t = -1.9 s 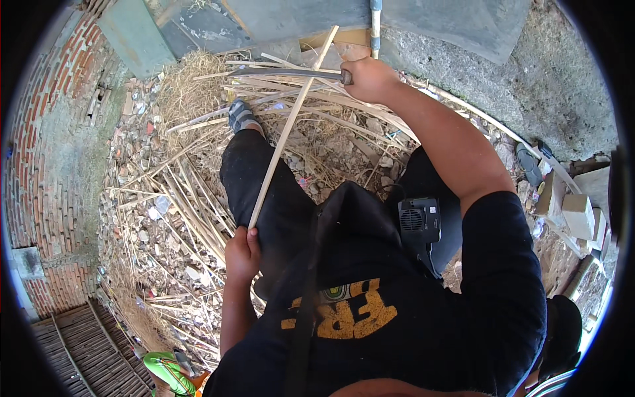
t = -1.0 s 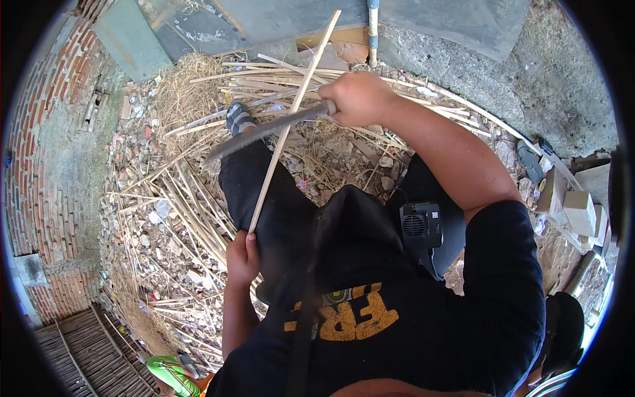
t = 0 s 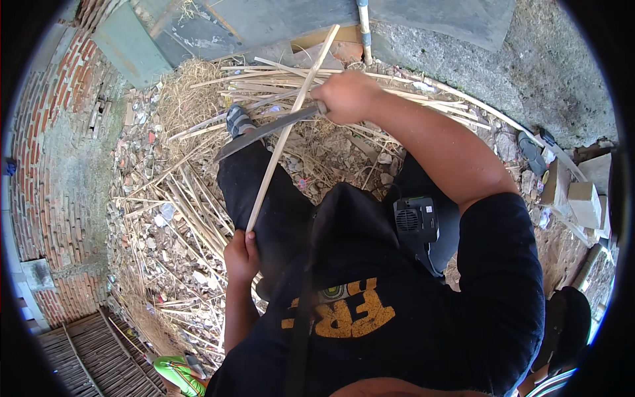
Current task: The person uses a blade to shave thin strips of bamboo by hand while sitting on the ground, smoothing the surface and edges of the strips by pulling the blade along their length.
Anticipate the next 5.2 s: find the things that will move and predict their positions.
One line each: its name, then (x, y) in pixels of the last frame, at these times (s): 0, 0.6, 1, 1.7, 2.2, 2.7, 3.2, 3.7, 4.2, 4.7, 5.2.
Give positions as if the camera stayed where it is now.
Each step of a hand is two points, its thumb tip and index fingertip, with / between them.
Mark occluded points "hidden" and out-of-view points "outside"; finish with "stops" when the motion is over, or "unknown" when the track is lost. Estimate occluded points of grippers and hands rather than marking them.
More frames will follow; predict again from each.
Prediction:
long thin bamboo strip: (283, 139) (282, 135) (281, 139) (277, 163) (277, 158) (277, 151) (275, 145) (273, 147) (261, 142) (270, 149) (283, 158)
machete with wooden handle: (275, 125) (309, 47) (310, 53) (327, 64) (314, 70) (302, 79) (293, 69) (287, 74) (267, 105) (279, 109) (284, 101)
left hand: (251, 231)/(248, 243) (249, 229)/(247, 241) (249, 229)/(247, 242) (245, 235)/(239, 242) (246, 233)/(240, 237) (248, 231)/(244, 235) (249, 229)/(246, 234) stops
right hand: (334, 110)/(328, 104) (353, 72)/(359, 59) (365, 69)/(361, 58) (378, 67)/(382, 55) (369, 74)/(369, 61) (363, 79)/(357, 71) (348, 78)/(345, 73) (344, 88)/(339, 81) (328, 106)/(322, 97) (338, 108)/(334, 101) (341, 100)/(339, 95)

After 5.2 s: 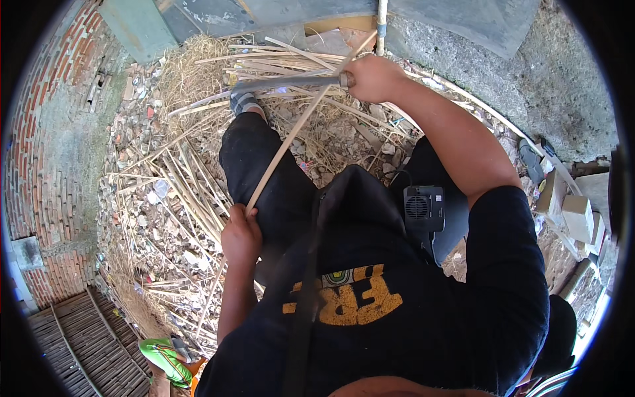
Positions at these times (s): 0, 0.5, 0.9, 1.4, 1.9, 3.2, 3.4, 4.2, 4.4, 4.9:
long thin bamboo strip: (290, 139) (283, 130) (281, 130) (283, 132) (283, 131) (281, 126) (283, 129) (280, 124) stops
machete with wooden handle: (296, 81) (285, 84) (285, 78) (284, 101) (301, 68) (313, 63) (304, 61) (306, 61) (293, 86) (291, 79)

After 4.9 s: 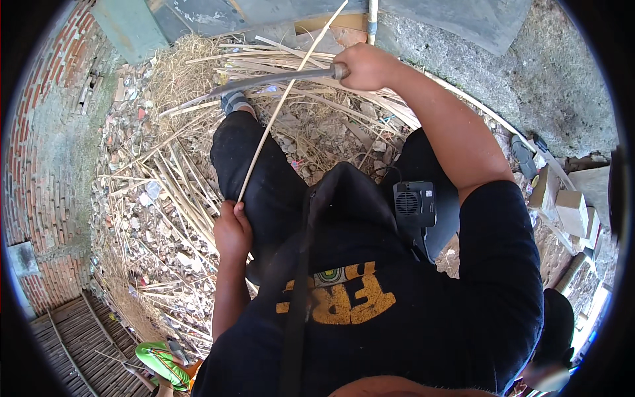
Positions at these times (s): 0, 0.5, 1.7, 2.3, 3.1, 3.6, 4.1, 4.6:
machete with wooden handle: (282, 76) (285, 88) (289, 61) (286, 63) (279, 90) (303, 70) (312, 66) (286, 94)
right hand: (347, 79)/(342, 72) (346, 87)/(340, 79) (341, 74)/(347, 60) (347, 68)/(346, 60) (336, 95)/(336, 87) (344, 82)/(343, 76) (350, 78)/(350, 68) (344, 88)/(344, 76)

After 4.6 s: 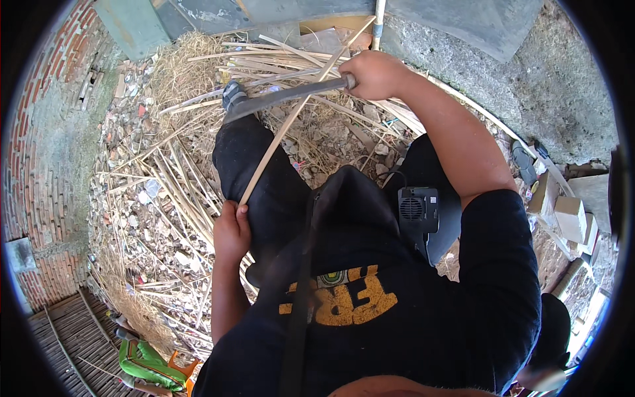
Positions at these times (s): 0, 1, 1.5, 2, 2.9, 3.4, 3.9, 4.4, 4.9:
long thin bamboo strip: (283, 130) (273, 127) (265, 123) (282, 133) (268, 131) (264, 129) (270, 133) (274, 139) (276, 133)
machete with wooden handle: (292, 94) (378, 11) (393, 10) (393, 13) (401, 14) (285, 74) (273, 109) (273, 121) (281, 109)
left hand: (242, 205)/(239, 210) (231, 207)/(233, 215) (221, 217)/(227, 233) (229, 224)/(234, 240) (225, 222)/(232, 236) (237, 223)/(240, 232) (244, 222)/(243, 230) (243, 222)/(241, 229) (245, 217)/(243, 226)
right hand: (351, 91)/(351, 78) (396, 43)/(401, 38) (379, 28)/(381, 27) (378, 30)/(371, 26) (382, 27)/(381, 28) (340, 90)/(350, 79) (326, 113)/(333, 103) (336, 109)/(332, 102) (338, 106)/(338, 96)

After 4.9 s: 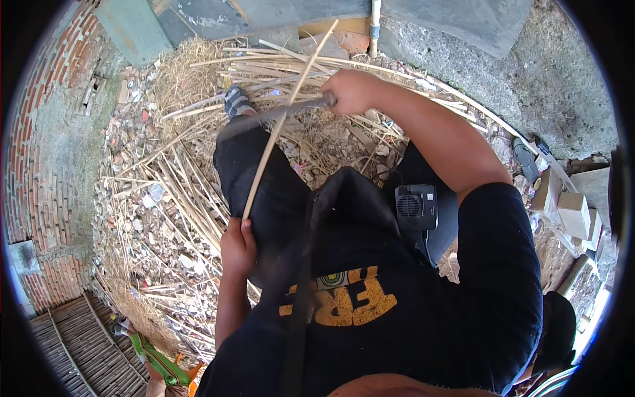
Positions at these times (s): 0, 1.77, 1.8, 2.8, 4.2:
long thin bamboo strip: (274, 137) (277, 138) (278, 138) (272, 128) (265, 119)
machete with wooden handle: (278, 113) (306, 66) (302, 67) (291, 81) (286, 76)
left hand: (246, 219)/(244, 229) (242, 220)/(239, 229) (242, 221)/(238, 230) (232, 216)/(233, 229) (229, 214)/(235, 224)
right hand: (333, 108)/(333, 98) (343, 83)/(342, 78) (342, 83)/(341, 79) (345, 87)/(335, 80) (337, 83)/(329, 66)

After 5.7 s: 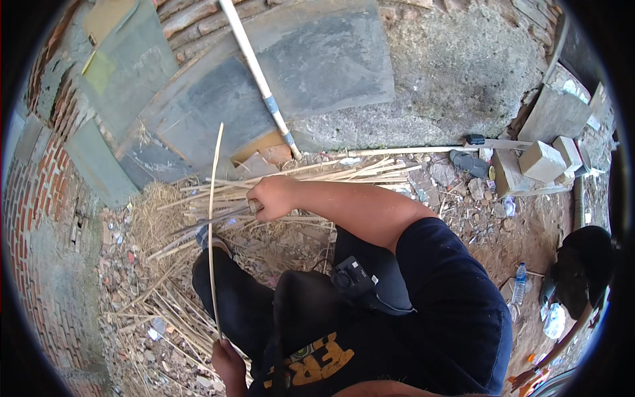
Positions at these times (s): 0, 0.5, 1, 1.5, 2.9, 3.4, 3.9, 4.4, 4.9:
long thin bamboo strip: (210, 243) (230, 251) (235, 255) (235, 256) (233, 254) (228, 257) (227, 249) (225, 248) (227, 243)
machete with wooden handle: (213, 218) (222, 235) (223, 236) (232, 214) (227, 204) (222, 234) (235, 189) (225, 192) (201, 168)
right hand: (263, 215)/(259, 203) (268, 218)/(263, 212) (268, 215)/(263, 209) (274, 206)/(270, 205) (265, 206)/(260, 199) (263, 215)/(259, 208) (269, 189)/(265, 184) (255, 202)/(255, 192) (243, 206)/(244, 197)

